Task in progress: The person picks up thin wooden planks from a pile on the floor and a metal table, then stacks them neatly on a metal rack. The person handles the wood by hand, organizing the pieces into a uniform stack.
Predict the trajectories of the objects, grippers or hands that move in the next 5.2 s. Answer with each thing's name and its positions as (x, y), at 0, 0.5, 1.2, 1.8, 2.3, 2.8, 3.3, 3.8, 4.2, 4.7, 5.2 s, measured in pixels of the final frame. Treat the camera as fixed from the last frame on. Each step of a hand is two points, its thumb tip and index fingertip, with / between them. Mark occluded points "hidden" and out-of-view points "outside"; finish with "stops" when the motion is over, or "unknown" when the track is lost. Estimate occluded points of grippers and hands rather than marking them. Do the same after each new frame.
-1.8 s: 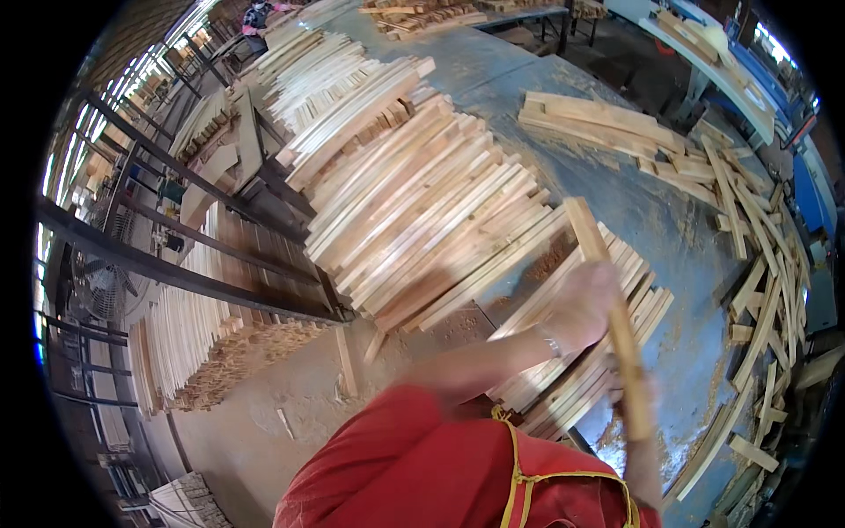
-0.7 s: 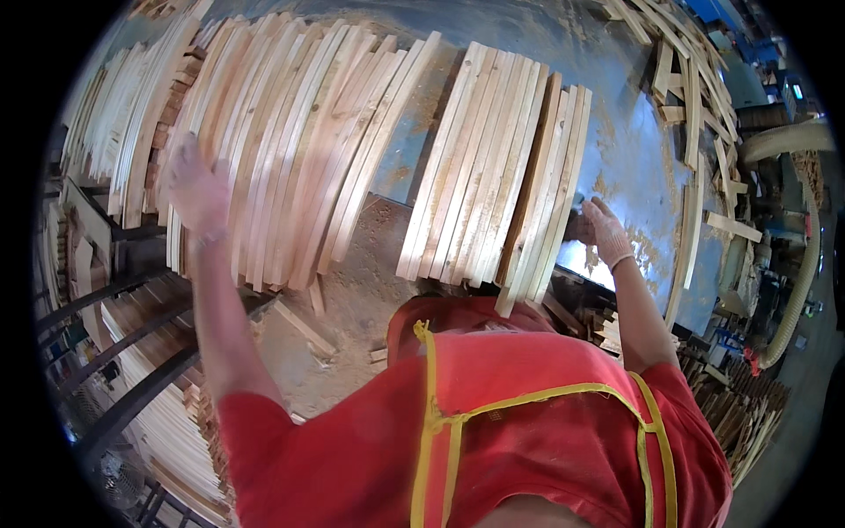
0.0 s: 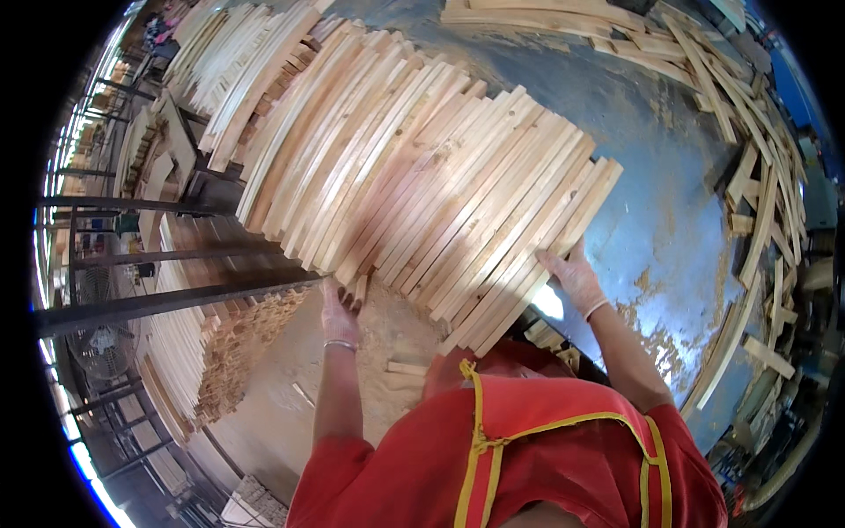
large bundle of wooden planks: (495, 224) (526, 224) (539, 207) (561, 209) (283, 247) (178, 343) (162, 360) (186, 364) (186, 363) (185, 371) hidden
left hand: (328, 282)/(336, 280) (426, 316)/(404, 320) (507, 215)/(467, 167) (502, 253)/(469, 174) (268, 416)/(203, 375) (203, 452)/(174, 454) (157, 422)/(147, 422) (172, 395)/(168, 398) (166, 386)/(162, 382) (158, 376)/(151, 375) (183, 375)/(173, 365)
right hand: (544, 252)/(571, 231) (596, 246)/(610, 234) (622, 231)/(622, 221) (506, 269)/(537, 195) (302, 325)/(302, 268) (213, 371)/(205, 340) (174, 368)/(181, 360) (180, 368)/(183, 359) (176, 373)/(179, 356) (174, 379)/(176, 366) (192, 381)/(192, 360)

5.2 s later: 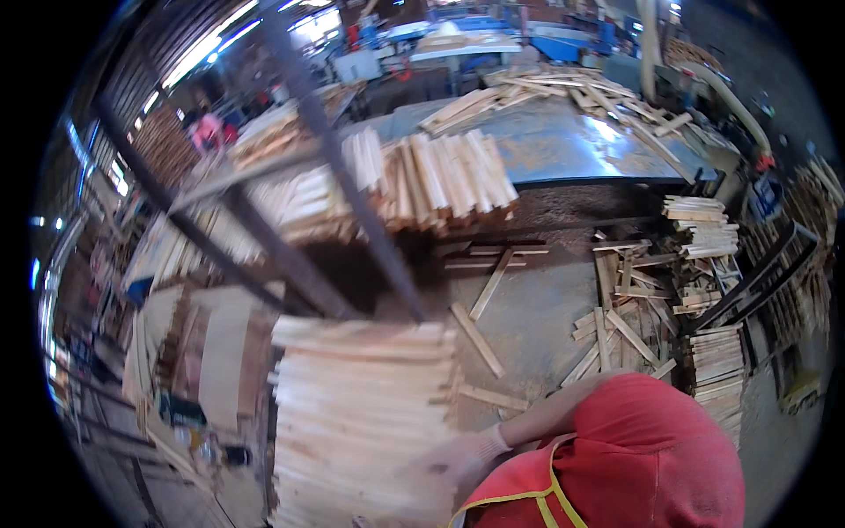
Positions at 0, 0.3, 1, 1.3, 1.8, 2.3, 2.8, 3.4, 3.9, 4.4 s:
small bunch of wooden planks: (459, 110) (459, 110) (459, 110) (459, 110) (459, 110) (464, 115) (506, 106) (517, 152) (500, 139) (507, 138)
left hand: (399, 527)/(374, 517) (465, 399)/(439, 378) (534, 178)/(529, 167) (519, 154)/(512, 146) (456, 123)/(441, 119) (441, 125)/(433, 130) (501, 103)/(497, 114) (532, 179)/(508, 176) (528, 169)/(515, 165) (502, 142)/(487, 129)
right hand: (439, 489)/(411, 473) (546, 350)/(536, 333) (617, 193)/(614, 198) (591, 153)/(590, 162) (499, 116)/(498, 122) (464, 116)/(463, 122) (507, 100)/(503, 106) (543, 154)/(541, 161) (524, 161)/(515, 169) (563, 99)/(566, 99)

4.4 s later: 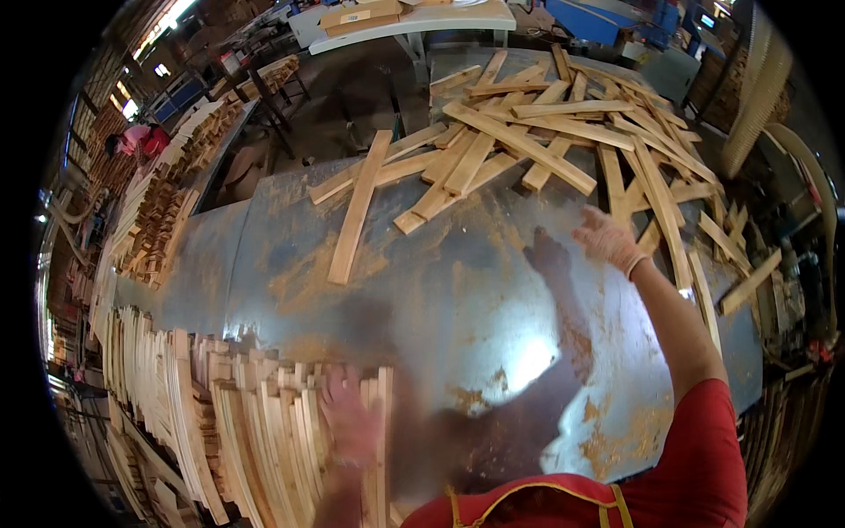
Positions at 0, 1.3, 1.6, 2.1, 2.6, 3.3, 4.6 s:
flat wooden plank: (359, 205) (408, 179) (483, 319) (545, 380) (545, 380) hidden hidden
narrow wooden plank: hidden (632, 154) (689, 274) (583, 157) hidden hidden hidden
handful of wooden planks: hidden (368, 164) (368, 164) (342, 165) (372, 176) (464, 365) (416, 435)
long flat wooden planks: hidden hidden (486, 176) (486, 176) (512, 188) (494, 365) (432, 434)
left hand: (377, 400)/(348, 365) (396, 187)/(398, 176) (454, 321)/(458, 311) (322, 200)/(316, 173) (371, 197)/(359, 176) (410, 366)/(442, 366) (427, 495)/(397, 479)
right hand: (572, 233)/(581, 212) (665, 171)/(648, 144) (732, 315)/(725, 279) (605, 215)/(604, 194) (515, 189)/(526, 157) (503, 380)/(481, 369) (557, 371)/(540, 316)

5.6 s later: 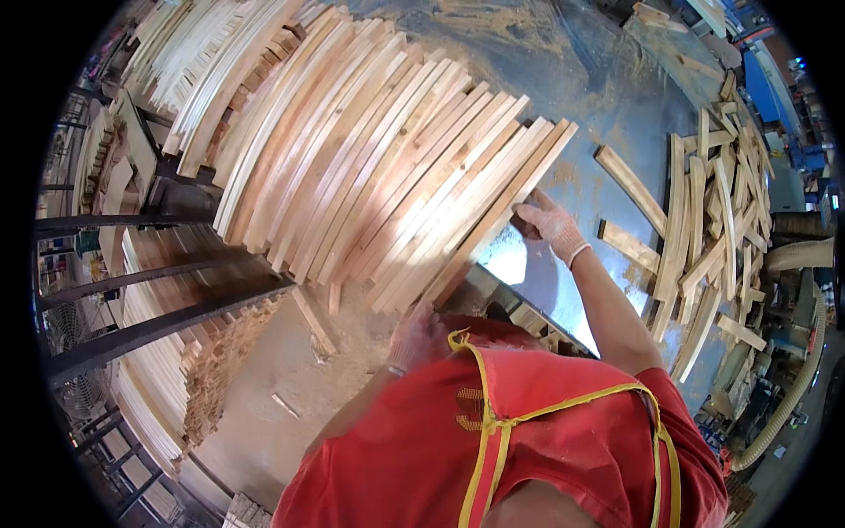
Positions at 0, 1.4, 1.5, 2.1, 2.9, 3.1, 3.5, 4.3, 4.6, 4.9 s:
pale wooden plank: hidden (427, 106) (441, 100) (659, 416) hidden hidden hidden hidden hidden hidden
thin wooden plank: hidden hidden hidden (673, 229) (636, 208) (560, 205) (505, 184) hidden hidden hidden
thin wooden plank: hidden hidden hidden (668, 268) (678, 254) (667, 247) (511, 208) hidden hidden hidden
flat wooden plank: (631, 189) (631, 189) (631, 189) (631, 189) (631, 189) (631, 189) (631, 189) (635, 219) (637, 247) (586, 207)
narrow wooden plank: hidden hidden hidden hidden hidden hidden hidden (697, 263) (704, 283) (628, 249)
left hand: (431, 313)/(432, 308) (458, 128)/(450, 118) (466, 108)/(458, 98) (631, 240)/(629, 220) (604, 228)/(603, 208) (504, 256)/(512, 225) (487, 246)/(489, 209) (604, 187)/(615, 171) (596, 247)/(588, 234) (539, 262)/(538, 259)
right hand: (519, 207)/(519, 197) (507, 194)/(507, 175) (502, 200)/(498, 180) (633, 402)/(633, 405) (652, 317)/(672, 306) (632, 319)/(649, 301) (473, 321)/(477, 300) (676, 297)/(699, 276) (682, 319)/(697, 296) (593, 272)/(604, 254)

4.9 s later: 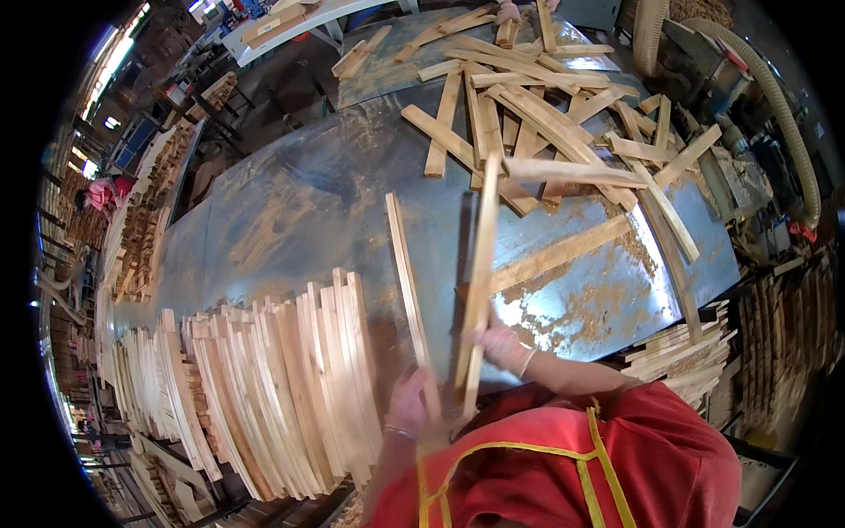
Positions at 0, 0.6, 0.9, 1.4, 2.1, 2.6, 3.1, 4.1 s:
curved wooden plank: (574, 173) (572, 186) (535, 165) (527, 150) (572, 198) hidden hidden hidden
pair of wooden planks: hidden hidden hidden (474, 132) (471, 125) (440, 116) (424, 222) hidden
bunch of curved wooden planks: hidden hidden hidden hidden (519, 79) (514, 67) (553, 150) hidden
long wooden plank: (554, 256) (554, 256) (554, 256) (554, 256) (554, 256) (554, 256) (554, 256) (550, 198)
left hand: (421, 378)/(427, 369) (417, 378)/(386, 352) (493, 278)/(470, 244) (527, 242)/(525, 240) (475, 135)/(459, 140) (464, 157)/(432, 134) (435, 230)/(427, 222) (442, 231)/(412, 207)
right hand: (464, 341)/(474, 305) (539, 224)/(530, 202) (566, 211)/(567, 193) (564, 162)/(573, 131) (632, 252)/(626, 226) (546, 95)/(542, 68) (566, 189)/(561, 164) (574, 226)/(569, 209)

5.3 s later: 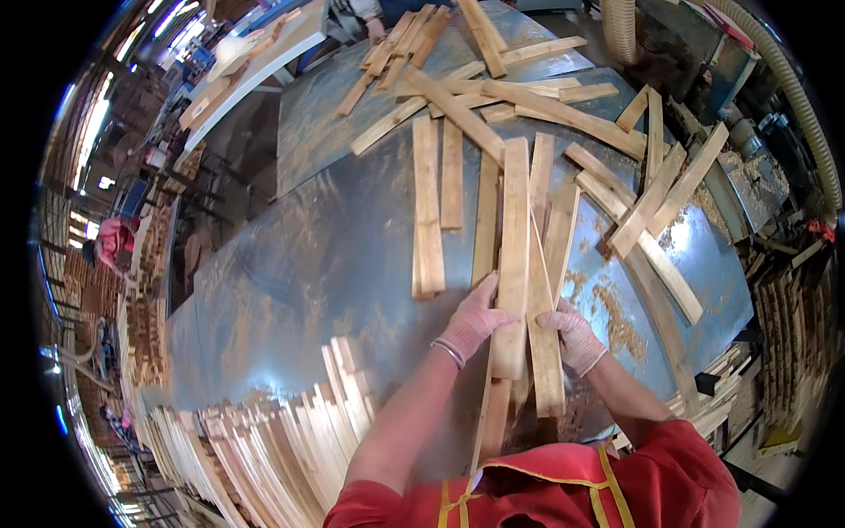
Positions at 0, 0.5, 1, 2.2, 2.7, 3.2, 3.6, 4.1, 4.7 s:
small bunch of wooden planks: (519, 284) (453, 420) (396, 448) (408, 451) (401, 467) (401, 467) (401, 467) (401, 467) (396, 476)
pale thin wooden plank: hidden hidden hidden hidden (331, 463) (323, 463) (257, 476) (261, 497) (260, 495)
left hand: (514, 313)/(498, 276) (455, 446)/(449, 418) (445, 485)/(410, 468) (411, 457)/(392, 453) (358, 495)/(342, 487) (352, 469)/(334, 455) (295, 503)/(271, 494) (357, 460)/(348, 458) (279, 484)/(266, 476)
right hand: (541, 319)/(532, 292) (458, 433)/(459, 399) (442, 438)/(424, 412) (363, 406)/(369, 396) (395, 459)/(386, 439) (366, 509)/(350, 481) (366, 444)/(361, 411) (295, 380)/(300, 359) (398, 462)/(418, 426)

